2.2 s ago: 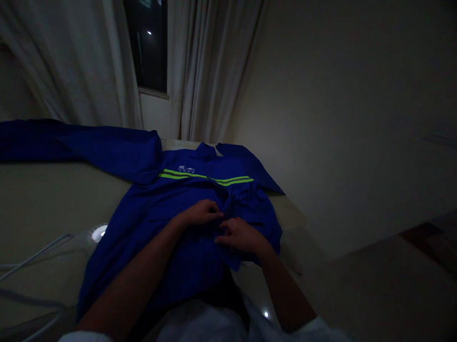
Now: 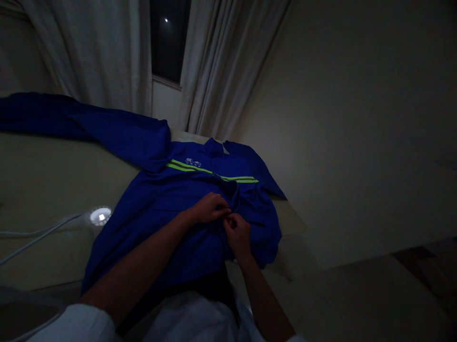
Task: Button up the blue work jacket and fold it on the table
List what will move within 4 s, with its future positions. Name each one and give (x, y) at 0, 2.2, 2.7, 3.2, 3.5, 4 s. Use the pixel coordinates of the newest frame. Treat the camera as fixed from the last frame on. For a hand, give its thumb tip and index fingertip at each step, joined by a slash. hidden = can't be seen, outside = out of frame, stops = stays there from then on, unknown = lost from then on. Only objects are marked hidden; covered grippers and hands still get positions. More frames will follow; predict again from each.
blue work jacket with green stripes: (212, 201) (203, 198) (204, 196) (203, 195) (196, 191) (205, 183)
left hand: (230, 211)/(225, 215) (206, 148)/(203, 148) (215, 143)/(207, 140) (219, 159)/(214, 156) (216, 155)/(212, 153) (221, 156)/(220, 147)
right hand: (225, 218)/(225, 223) (216, 190)/(219, 181) (216, 192)/(216, 182) (215, 190)/(215, 182) (244, 169)/(242, 166) (278, 191)/(281, 199)

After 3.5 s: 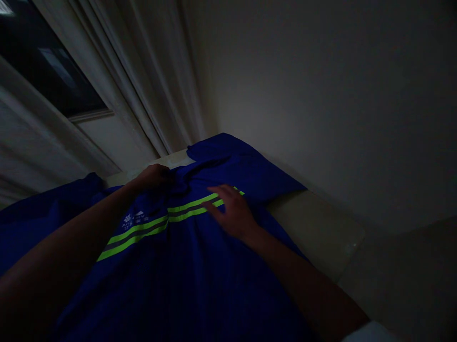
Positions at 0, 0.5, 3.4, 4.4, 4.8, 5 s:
blue work jacket with green stripes: (170, 255) (173, 241) (172, 251) (148, 309) (153, 288) (155, 288)
left hand: (174, 182)/(169, 181) (181, 180)/(175, 167) (83, 205)/(64, 200) outside outside/(183, 336) outside/(187, 338)
right hand: (207, 200)/(208, 189) (288, 178)/(299, 186) (213, 175)/(213, 160) outside (195, 318)/(185, 302) (203, 307)/(197, 299)

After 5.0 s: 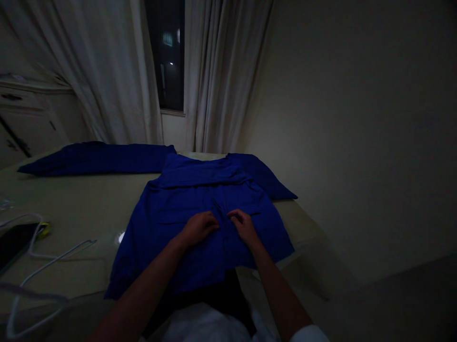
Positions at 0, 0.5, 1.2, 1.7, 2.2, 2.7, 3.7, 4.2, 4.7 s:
right hand: (231, 216)/(227, 215) (231, 225)/(226, 220) (225, 227)/(221, 223) (222, 228)/(220, 226) (220, 226)/(219, 226) stops

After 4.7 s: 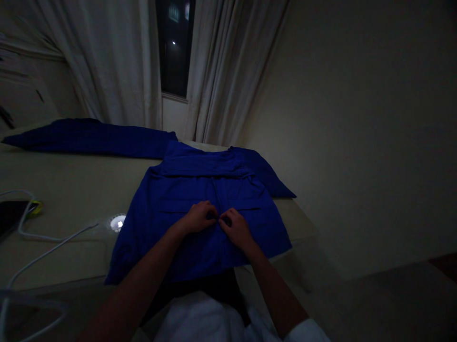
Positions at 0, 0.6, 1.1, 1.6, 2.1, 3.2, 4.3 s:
left hand: (214, 220)/(217, 218) (213, 220)/(214, 221) (212, 222)/(214, 223) (208, 221)/(215, 222) (205, 220)/(215, 219) (205, 221)/(218, 223) (215, 196)/(218, 200)
right hand: (220, 220)/(219, 220) (219, 221)/(217, 220) (221, 226)/(219, 223) (219, 227)/(218, 221) (219, 230)/(217, 221) (220, 226)/(219, 219) (221, 191)/(218, 193)

